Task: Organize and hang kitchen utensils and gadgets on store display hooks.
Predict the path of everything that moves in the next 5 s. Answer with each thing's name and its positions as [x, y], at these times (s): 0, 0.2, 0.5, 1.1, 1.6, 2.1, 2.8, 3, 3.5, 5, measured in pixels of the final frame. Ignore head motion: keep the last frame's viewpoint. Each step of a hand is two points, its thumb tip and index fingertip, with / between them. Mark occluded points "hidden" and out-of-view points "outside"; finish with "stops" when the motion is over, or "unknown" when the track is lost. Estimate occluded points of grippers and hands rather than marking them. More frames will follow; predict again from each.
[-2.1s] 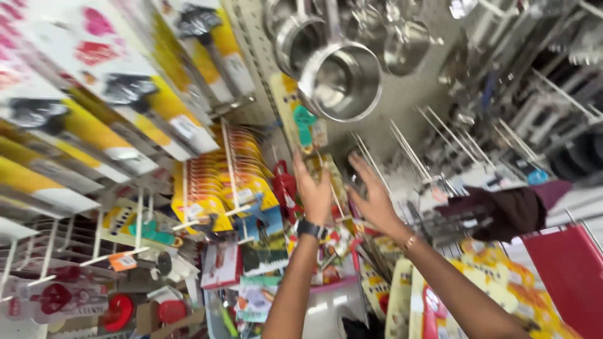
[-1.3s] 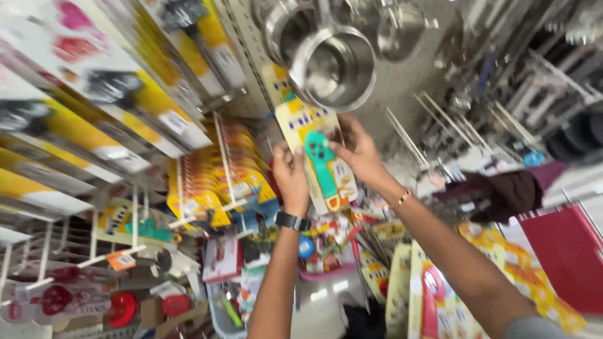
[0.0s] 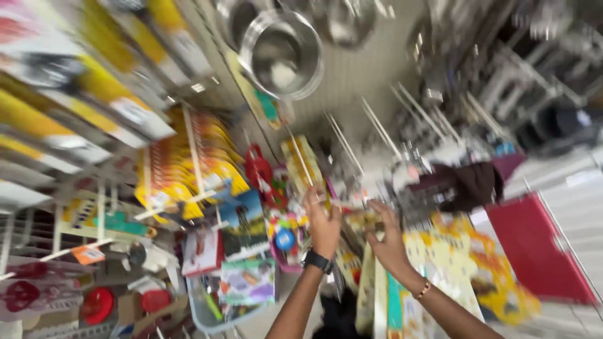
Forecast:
teal pizza cutter pack: [264, 99] [264, 99] [251, 94] [261, 134] [311, 158] [407, 270] [470, 245] stops
red pizza cutter pack: hidden hidden hidden [250, 81] [250, 81] [250, 81] [250, 81] [250, 81] [258, 80] [293, 149]
left hand: [339, 207]/[318, 183] [295, 147]/[264, 132] [272, 107]/[243, 91] [259, 128]/[256, 127] [279, 152]/[274, 149] [379, 265]/[374, 254] [312, 172]/[296, 158] [277, 118]/[256, 108] [256, 80]/[250, 75] [277, 142]/[274, 136]
right hand: [367, 232]/[371, 202] [323, 173]/[326, 144] [288, 109]/[292, 89] [296, 113]/[298, 99] [323, 133]/[322, 119] [412, 261]/[415, 252] [341, 184]/[344, 166] [296, 130]/[304, 107] [298, 93]/[308, 85] [312, 136]/[308, 124]

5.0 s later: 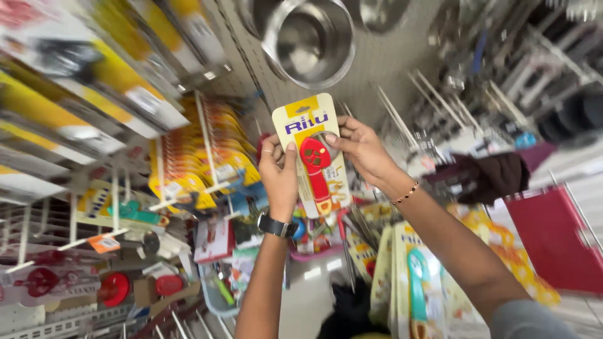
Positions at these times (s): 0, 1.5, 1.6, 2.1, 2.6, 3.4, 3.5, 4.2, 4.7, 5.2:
red pizza cutter pack: [315, 158] [440, 273] [441, 272] [459, 261] [512, 270] hidden hidden hidden hidden hidden
black cloth: [349, 306] [349, 306] [349, 306] [349, 306] [394, 287] [434, 254] [413, 240] [293, 73] [262, 28] [284, 77]
left hand: [293, 145]/[290, 138] [415, 315]/[403, 294] [416, 312]/[404, 291] [431, 299]/[413, 278] [409, 310]/[398, 296] [347, 275]/[334, 261] [329, 261]/[327, 251] [277, 85]/[258, 70] [262, 23]/[248, 3] [293, 92]/[275, 75]
right hand: [331, 139]/[326, 125] [426, 337]/[421, 299] [427, 333]/[422, 296] [451, 309]/[448, 280] [427, 319]/[418, 286] [509, 268]/[463, 233] [484, 248]/[449, 218] [323, 71]/[313, 53] outside [321, 73]/[312, 50]

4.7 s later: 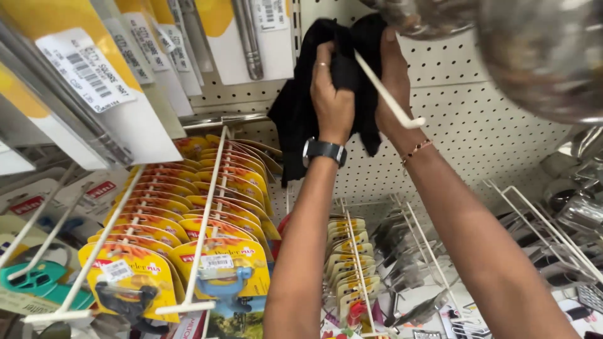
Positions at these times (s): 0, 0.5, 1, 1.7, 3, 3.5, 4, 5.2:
black cloth: [330, 85] [382, 159] [395, 130] [418, 75] outside outside [585, 64] outside
left hand: [339, 71]/[328, 41] [384, 173]/[355, 134] [382, 108]/[381, 97] [421, 76]/[414, 33] [505, 58]/[502, 31] outside/[599, 53] [566, 65]/[562, 13] outside
right hand: [392, 35]/[370, 25] [442, 154]/[424, 114] [427, 83]/[416, 69] [435, 78]/[446, 40] [545, 6]/outside outside [578, 72]/outside outside

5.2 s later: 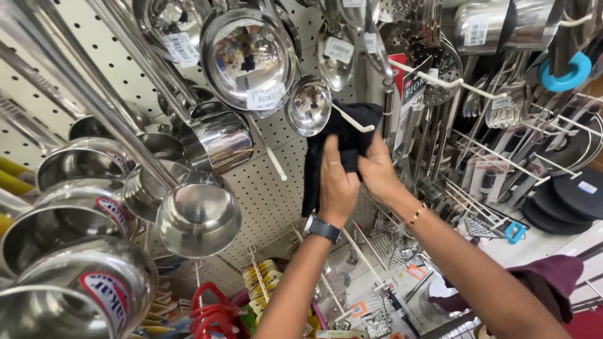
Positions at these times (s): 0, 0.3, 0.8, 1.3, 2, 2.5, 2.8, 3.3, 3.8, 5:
black cloth: [339, 146] [366, 147] outside outside outside outside outside outside outside outside
left hand: [347, 159]/[333, 135] [371, 176]/[360, 139] outside outside outside outside outside outside outside outside
right hand: [348, 155]/[350, 118] [379, 164]/[385, 126] outside outside outside outside outside outside outside outside

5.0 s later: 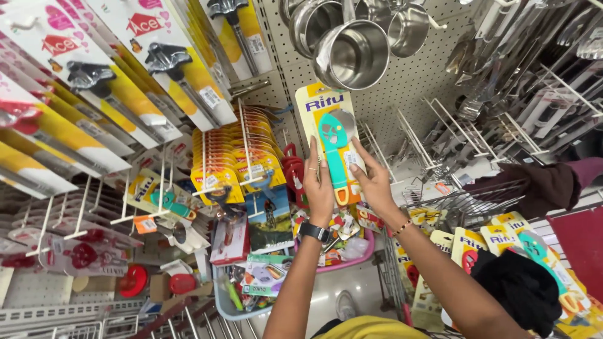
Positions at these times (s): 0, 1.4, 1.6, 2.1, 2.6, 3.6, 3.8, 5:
teal pizza cutter pack: [332, 143] hidden hidden hidden hidden hidden [309, 101] [309, 101]
black cloth: [518, 287] [518, 287] [519, 282] [528, 292] [483, 266] [533, 328] [554, 281] [554, 281]
red pizza cutter pack: [469, 256] [469, 256] [468, 275] [435, 252] [452, 239] [466, 243] [474, 251] [447, 247]
left hand: [324, 160]/[308, 138] [424, 267]/[419, 255] [453, 281]/[443, 271] [433, 270]/[426, 257] [442, 281]/[426, 262] [462, 263]/[446, 241] [465, 267]/[442, 242] [434, 260]/[406, 240]
right hand: [349, 167]/[354, 140] [437, 272]/[433, 243] [479, 282]/[490, 256] [521, 294]/[523, 270] [479, 293]/[473, 270] [481, 230]/[462, 224] [523, 199]/[489, 195] [490, 305]/[480, 304]

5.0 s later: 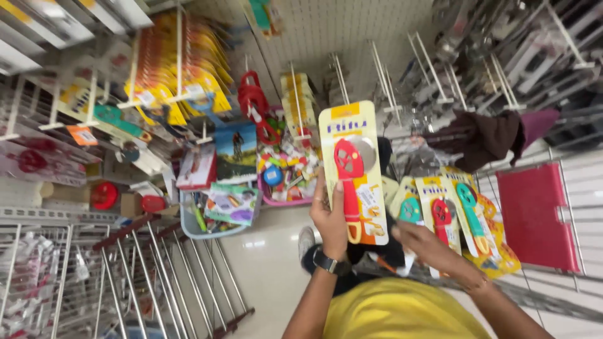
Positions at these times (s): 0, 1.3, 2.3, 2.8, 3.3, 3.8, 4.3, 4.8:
black cloth: [386, 198] [386, 198] [360, 170] [441, 214] [417, 225] [390, 177] [400, 218] [368, 269]
red pizza cutter pack: [353, 173] [201, 22] hidden hidden hidden [290, 38] stops
red pizza cutter pack: hidden hidden hidden [370, 205] [352, 190] [358, 213] [339, 171] [351, 198]
left hand: [339, 184]/[321, 165] [243, 63]/[222, 42] [346, 191]/[337, 166] [362, 201]/[363, 184] [345, 193]/[340, 187] [344, 206]/[342, 189] [353, 186]/[310, 160] [304, 200]/[350, 164]
right hand: [393, 233]/[389, 234] [268, 66]/[277, 29] [365, 177]/[379, 157] [491, 207]/[482, 189] [463, 244]/[452, 226] [359, 171]/[367, 142] [380, 214]/[381, 199] [380, 268]/[378, 261]

